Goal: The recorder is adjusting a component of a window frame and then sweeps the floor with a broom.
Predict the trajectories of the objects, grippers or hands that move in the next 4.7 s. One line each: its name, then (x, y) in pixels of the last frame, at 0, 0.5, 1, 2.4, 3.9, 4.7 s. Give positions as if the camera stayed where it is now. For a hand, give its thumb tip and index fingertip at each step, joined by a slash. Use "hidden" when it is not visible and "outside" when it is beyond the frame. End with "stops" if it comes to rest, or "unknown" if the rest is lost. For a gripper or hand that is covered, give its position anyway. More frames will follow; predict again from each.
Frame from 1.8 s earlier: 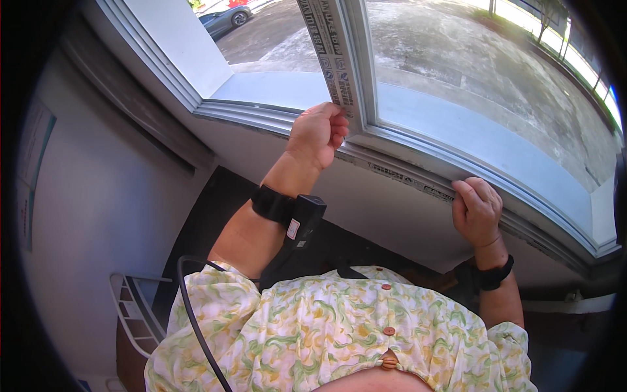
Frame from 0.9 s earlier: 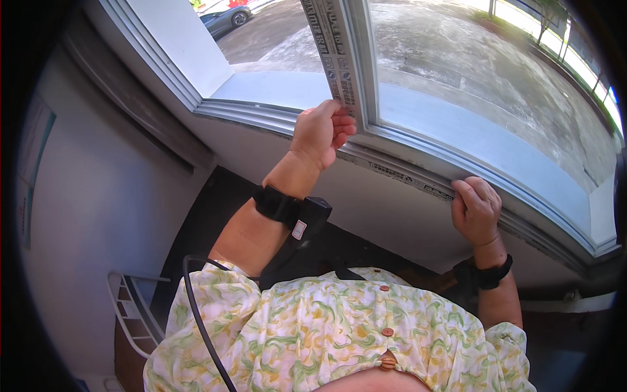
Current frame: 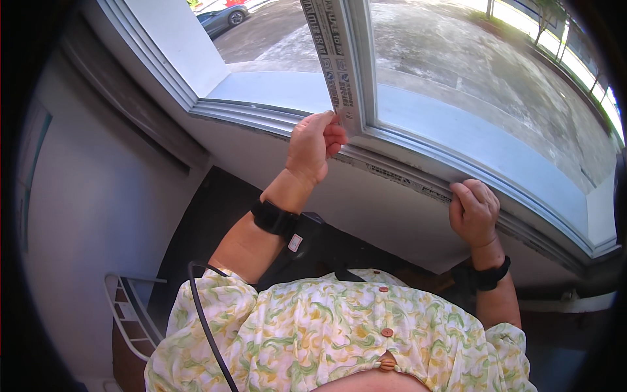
left hand: (328, 108)/(339, 115) (335, 98)/(339, 104) (327, 102)/(336, 112) (341, 101)/(347, 107) (330, 98)/(336, 108) (330, 94)/(337, 100)

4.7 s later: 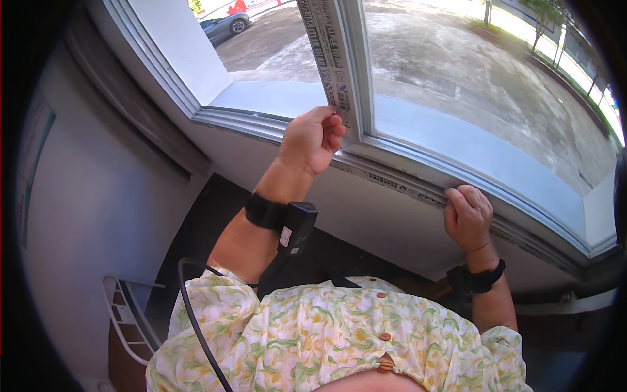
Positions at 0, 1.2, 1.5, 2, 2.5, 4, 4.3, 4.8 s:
small scrap of printed protective film: (338, 112) (339, 109) (340, 113) (343, 105) (335, 114) (358, 202) hidden hidden
left hand: (328, 103)/(334, 109) (329, 102)/(334, 109) (334, 102)/(346, 120) (336, 103)/(347, 109) (328, 98)/(339, 117) (361, 185)/(347, 201) (332, 193)/(330, 190) (358, 115)/(357, 101)

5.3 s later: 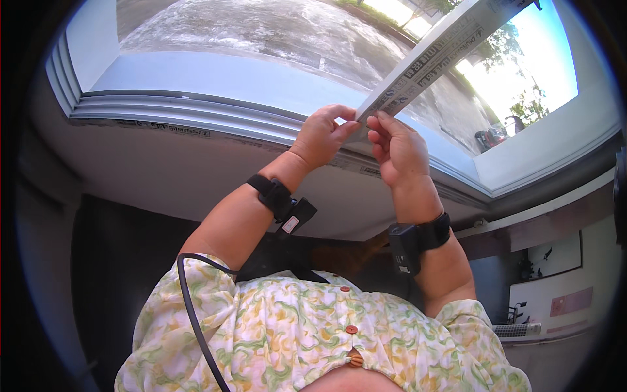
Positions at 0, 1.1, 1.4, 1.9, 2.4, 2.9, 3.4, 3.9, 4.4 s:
left hand: (356, 122)/(356, 112) (361, 123)/(362, 114) (360, 122)/(360, 115) (347, 109)/(346, 109) (333, 99)/(332, 104) (347, 103)/(340, 108) (358, 117)/(356, 112) (358, 115)/(355, 110) (369, 112)/(363, 101)
right hand: (383, 109)/(374, 112) (386, 119)/(400, 117) (380, 118)/(396, 116) (377, 136)/(388, 122) (384, 151)/(391, 133) (385, 152)/(388, 138) (378, 118)/(378, 106) (375, 107)/(377, 104) (383, 116)/(386, 102)

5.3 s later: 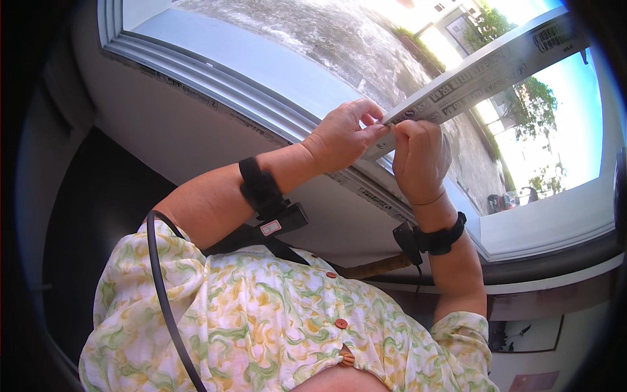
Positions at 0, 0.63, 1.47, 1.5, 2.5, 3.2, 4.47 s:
left hand: (387, 128)/(381, 120) (375, 122)/(372, 131) (363, 107)/(366, 116) (364, 106)/(367, 116) (371, 110)/(372, 121) (371, 104)/(369, 114) (380, 173)/(378, 188)
right hand: (397, 130)/(400, 123) (399, 187)/(403, 174) (390, 205)/(394, 196) (390, 205)/(394, 196) (390, 205)/(394, 198) (389, 207)/(392, 199) (384, 183)/(388, 178)

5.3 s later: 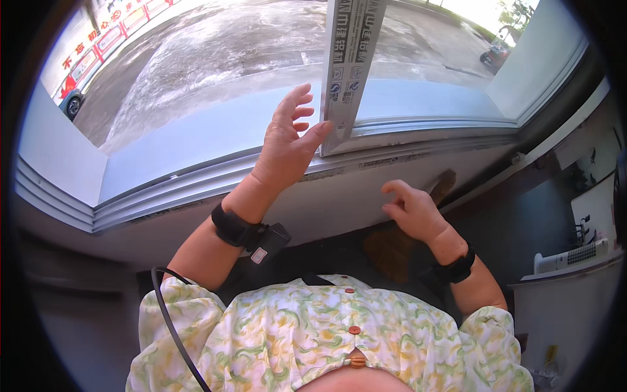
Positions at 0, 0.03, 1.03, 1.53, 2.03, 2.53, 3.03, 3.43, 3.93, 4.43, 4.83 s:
left hand: (321, 113)/(309, 86) (323, 111)/(314, 84) (333, 105)/(332, 91) (331, 117)/(331, 103) (331, 116)/(328, 104) (329, 115)/(329, 105) (331, 115)/(331, 104) (334, 119)/(333, 105) (336, 116)/(335, 99) stops
right hand: (382, 200)/(388, 199) (383, 203)/(388, 199) (361, 130)/(362, 124) (352, 108)/(357, 120) (352, 107)/(358, 122) (353, 103)/(358, 120) (352, 106)/(360, 118) (354, 104)/(369, 98) (358, 110)/(363, 99) (357, 109)/(359, 99) (364, 110)/(369, 97)

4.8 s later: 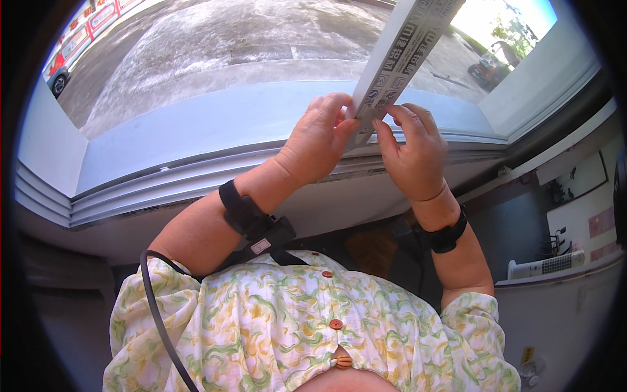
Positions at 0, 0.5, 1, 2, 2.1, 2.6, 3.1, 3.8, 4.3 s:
left hand: (352, 121)/(353, 102) (351, 120)/(353, 103) (353, 121)/(353, 102) (351, 119)/(351, 102) (352, 118)/(352, 103) (348, 107)/(343, 99) (348, 115)/(347, 103) stops
right hand: (383, 118)/(391, 106) (378, 115)/(383, 109) (382, 116)/(387, 109) (375, 121)/(384, 117) (373, 120)/(381, 117) (375, 114)/(380, 100) (368, 111)/(372, 101) (376, 112)/(381, 101) (371, 110)/(381, 109)

